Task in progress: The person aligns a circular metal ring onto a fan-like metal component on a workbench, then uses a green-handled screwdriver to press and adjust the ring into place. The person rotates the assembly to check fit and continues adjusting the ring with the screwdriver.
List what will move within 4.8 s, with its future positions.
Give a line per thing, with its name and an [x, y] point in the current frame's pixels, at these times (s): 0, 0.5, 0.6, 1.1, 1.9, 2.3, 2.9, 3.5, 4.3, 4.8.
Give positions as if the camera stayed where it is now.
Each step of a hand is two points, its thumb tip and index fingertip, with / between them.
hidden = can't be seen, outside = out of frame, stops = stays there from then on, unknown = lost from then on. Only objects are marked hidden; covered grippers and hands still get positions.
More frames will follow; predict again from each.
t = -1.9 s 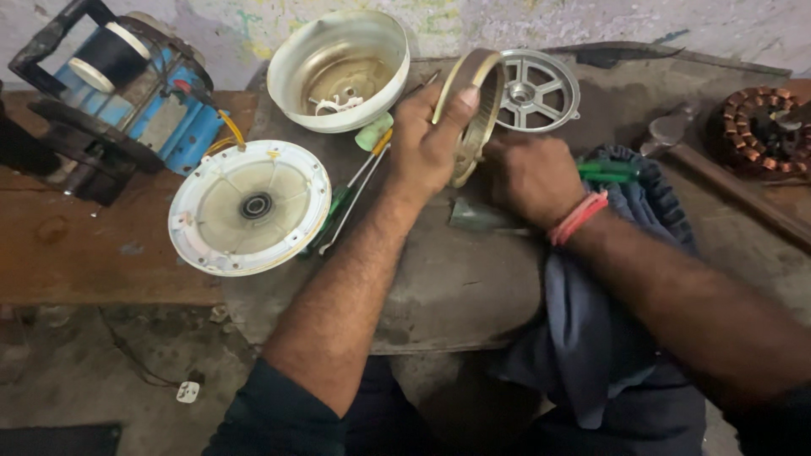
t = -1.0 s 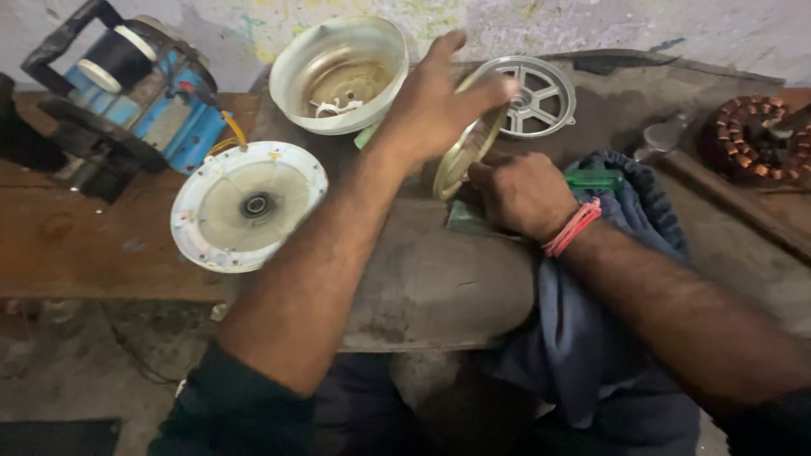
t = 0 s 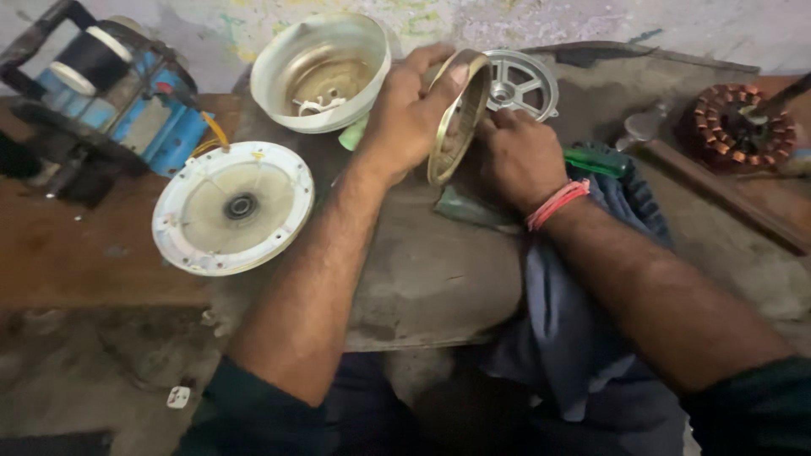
circular metal rotor ring: [459, 118] [458, 117] [458, 119] [452, 115] [457, 114] [460, 111] [452, 117] [439, 114] [448, 104] [446, 104]
green-handled screwdriver: [572, 156] [561, 167] [563, 154] [555, 146] [553, 157] [552, 161] [576, 164] [598, 148] stops
left hand: [459, 75]/[456, 54] [455, 88]/[467, 78] [456, 86]/[464, 78] [451, 83]/[462, 76] [452, 91]/[465, 69] [452, 91]/[462, 83] [441, 97]/[454, 77] [421, 96]/[414, 63] [435, 59]/[443, 73] [440, 65]/[449, 79]
right hand: [489, 154]/[481, 128] [476, 178]/[473, 164] [478, 162]/[472, 152] [463, 160]/[471, 153] [465, 173]/[467, 163] [471, 180]/[454, 156] [478, 165]/[474, 151] [475, 235]/[478, 206] [479, 168]/[461, 143] [472, 181]/[450, 152]

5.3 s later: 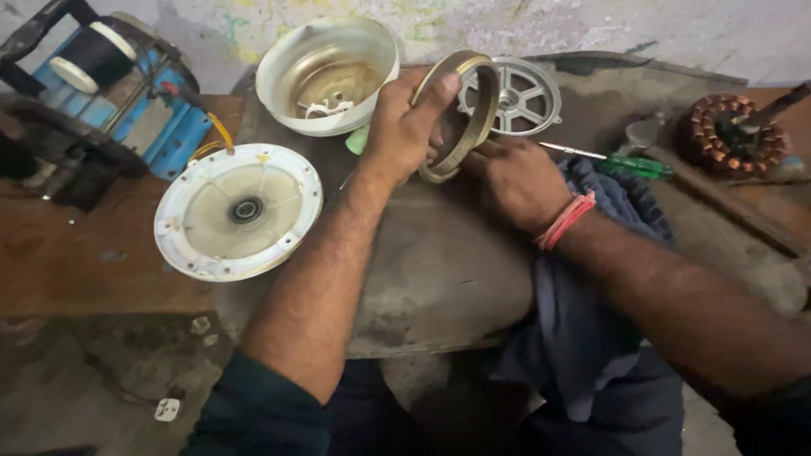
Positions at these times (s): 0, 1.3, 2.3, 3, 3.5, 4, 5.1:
circular metal rotor ring: [456, 117] [463, 120] [466, 128] [468, 125] [473, 124] [470, 123] [480, 119]
left hand: [452, 80]/[457, 91] [461, 99]/[460, 107] [464, 108]/[467, 101] [463, 107]/[469, 100] [469, 109]/[475, 97] [467, 109]/[471, 104] [473, 110]/[473, 115]
right hand: [480, 181]/[456, 160] [453, 190]/[441, 181] [460, 195]/[444, 185] [446, 183]/[440, 180] [454, 190]/[446, 180] [467, 190]/[457, 182] [453, 181]/[449, 175]

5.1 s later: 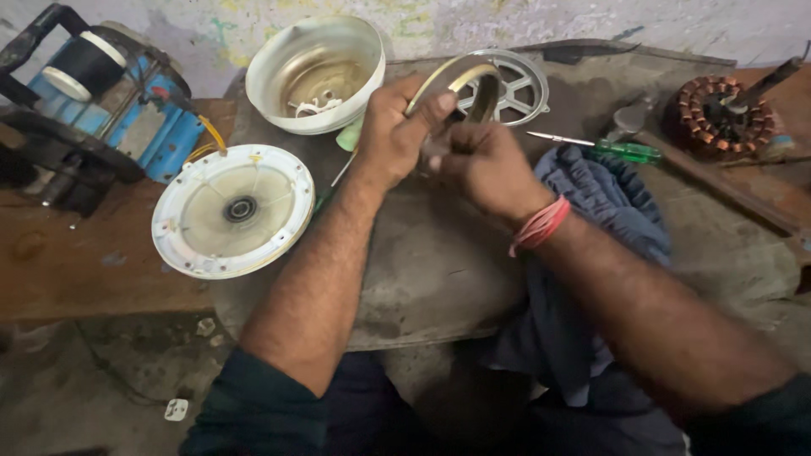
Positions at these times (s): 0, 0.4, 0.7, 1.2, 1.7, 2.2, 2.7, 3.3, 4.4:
circular metal rotor ring: [455, 109] [456, 108] [447, 116] [449, 117] [454, 110] [447, 114] [442, 119] [451, 129] [442, 110]
dark folded sandpaper piece: [441, 147] [442, 146] hidden hidden hidden [525, 93] [486, 37] [483, 60] [402, 190]
left hand: [446, 100]/[449, 105] [445, 99]/[452, 93] [446, 103]/[450, 88] [447, 102]/[452, 91] [446, 103]/[454, 87] [427, 100]/[431, 108] [395, 60]/[390, 65] [484, 34]/[463, 50] [410, 214]/[404, 173]
right hand: [435, 173]/[430, 167] [433, 168]/[429, 165] [448, 178]/[435, 168] [448, 187]/[439, 172] [434, 174]/[429, 170] [516, 100]/[519, 110] [474, 46]/[488, 43] [459, 85]/[479, 46] [458, 97]/[466, 74]

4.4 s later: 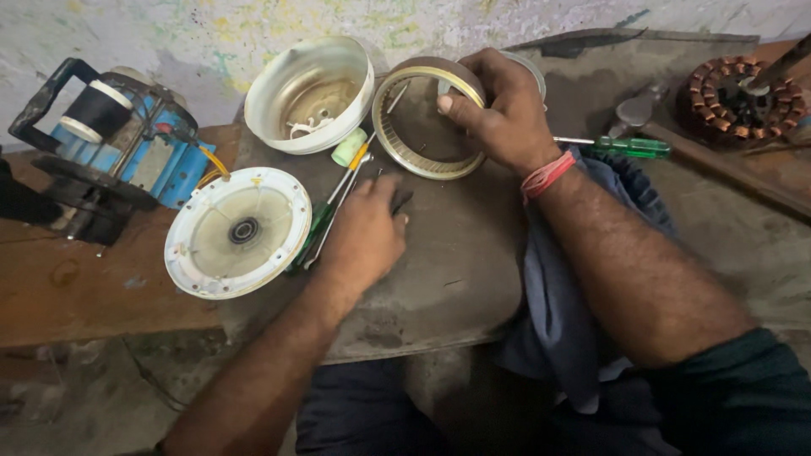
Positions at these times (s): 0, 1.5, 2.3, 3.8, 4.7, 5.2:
left hand: [408, 221]/[399, 181] [425, 189]/[426, 173] [471, 185]/[472, 172] [448, 183]/[444, 182] [476, 173]/[476, 168] [476, 172]/[480, 160]
right hand: [443, 104]/[452, 80] [449, 106]/[459, 78] [452, 100]/[455, 90] [451, 101]/[463, 99] [477, 76]/[468, 106] [469, 80]/[463, 111]

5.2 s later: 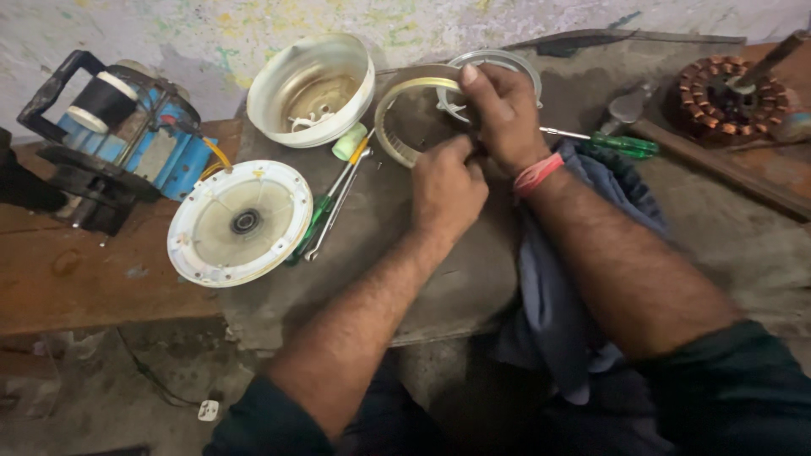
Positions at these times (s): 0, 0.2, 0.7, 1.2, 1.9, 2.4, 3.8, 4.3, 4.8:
circular metal rotor ring: [430, 120] [434, 123] [430, 120] [432, 120] [429, 120] [430, 120] [429, 119] [439, 133] [422, 142]
left hand: [475, 164]/[479, 153] [441, 177]/[445, 172] [443, 180]/[451, 168] [474, 172]/[473, 165] [456, 181]/[455, 173] [473, 172]/[474, 160] [389, 156]/[389, 147] [389, 178]/[390, 169] [414, 190]/[421, 174]
right hand: [469, 72]/[463, 104] [469, 77]/[462, 106] [471, 74]/[465, 105] [470, 75]/[467, 106] [467, 78]/[462, 106] [468, 78]/[468, 111] [463, 85]/[459, 103] [456, 101]/[458, 108] [453, 104]/[461, 124]

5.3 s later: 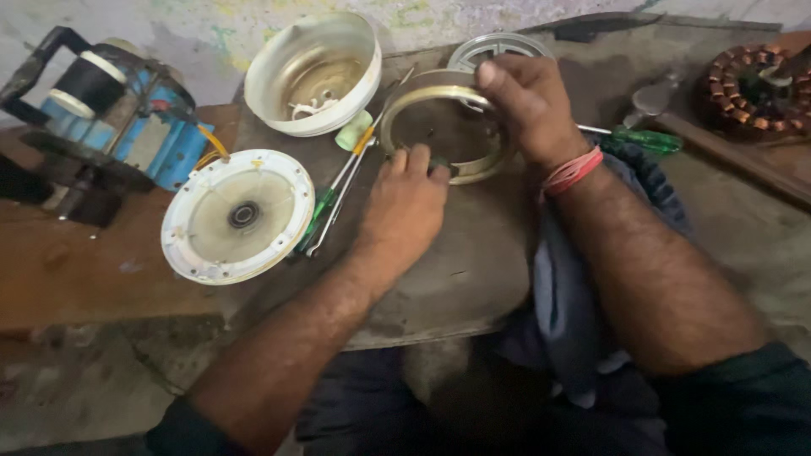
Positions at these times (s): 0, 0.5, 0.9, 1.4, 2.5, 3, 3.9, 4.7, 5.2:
circular metal rotor ring: [445, 125] [453, 123] [457, 123] [455, 123] [462, 119] [459, 126] [453, 127] [453, 125] [447, 129]
left hand: [430, 191]/[433, 177] [441, 194]/[439, 181] [442, 192]/[445, 181] [447, 196]/[443, 186] [448, 189]/[449, 178] [444, 190]/[441, 180] [460, 183]/[453, 180] [506, 166]/[501, 163] [500, 168]/[499, 167]

